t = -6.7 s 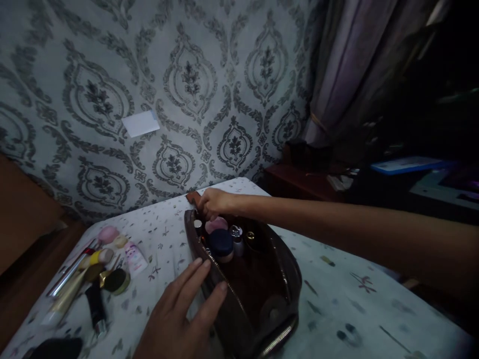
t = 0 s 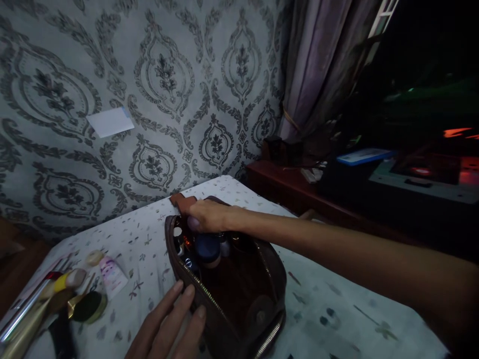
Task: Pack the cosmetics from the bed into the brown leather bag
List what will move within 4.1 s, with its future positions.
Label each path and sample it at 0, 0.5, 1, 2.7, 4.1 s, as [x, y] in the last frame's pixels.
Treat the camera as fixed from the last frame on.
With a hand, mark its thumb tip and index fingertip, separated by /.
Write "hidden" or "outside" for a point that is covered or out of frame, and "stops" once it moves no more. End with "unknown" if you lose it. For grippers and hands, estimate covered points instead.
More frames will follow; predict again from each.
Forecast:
small jar with yellow lid: [67, 281] [67, 281] [67, 281] [71, 276] [234, 268]

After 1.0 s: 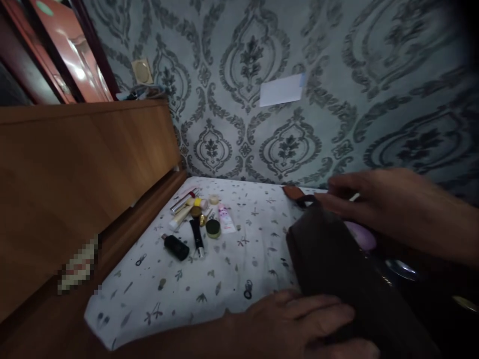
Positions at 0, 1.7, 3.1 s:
small jar with yellow lid: [199, 202] [204, 203] outside
right hand: [315, 198]/[341, 211] [198, 206]/[200, 202] outside/[473, 341]

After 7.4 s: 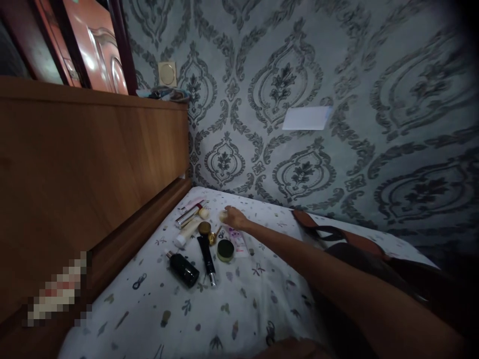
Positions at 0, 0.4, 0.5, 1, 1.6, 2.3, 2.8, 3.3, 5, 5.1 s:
small cream-colored jar: [224, 215] [226, 208] [229, 208] [315, 287] outside outside outside hidden outside outside
round dark green jar: [225, 250] [225, 250] [225, 250] [225, 250] [225, 250] hidden hidden hidden [230, 246] [253, 243]
brown leather bag: [382, 304] [382, 304] [382, 304] [382, 304] [382, 304] [382, 304] outside outside outside outside
right hand: [220, 218]/[222, 213] [221, 211]/[223, 207] [226, 213]/[228, 205] [320, 304]/[318, 282] outside unknown

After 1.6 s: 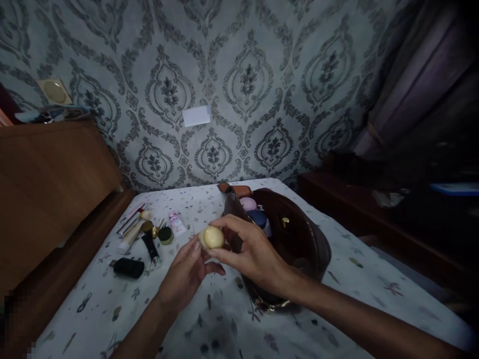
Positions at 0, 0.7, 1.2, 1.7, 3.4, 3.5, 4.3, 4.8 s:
small cream-colored jar: [213, 238] [243, 242] [279, 239] hidden [265, 236] stops
round dark green jar: [165, 235] hidden hidden hidden [164, 229] [174, 218] hidden hidden
left hand: [202, 239]/[215, 235] [246, 252]/[259, 233] [273, 238]/[278, 233] [272, 234]/[278, 239] [173, 233]/[173, 224] [185, 222]/[181, 210] [279, 253]/[289, 254] [287, 250]/[286, 251]
right hand: [211, 248]/[210, 234] [284, 253]/[285, 223] [319, 236]/[319, 226] [319, 239]/[320, 229] [319, 225]/[306, 222] [322, 222]/[312, 215] [309, 231]/[306, 209] [312, 231]/[308, 212]

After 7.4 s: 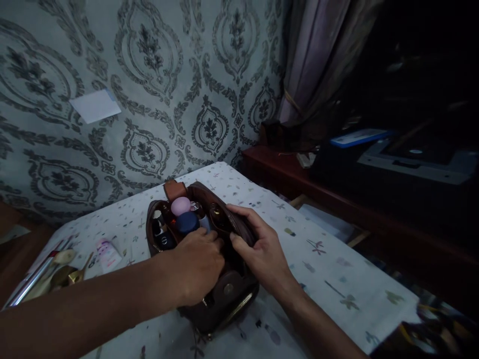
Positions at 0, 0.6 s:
left hand: [207, 277]/[211, 266] [206, 258]/[207, 255]

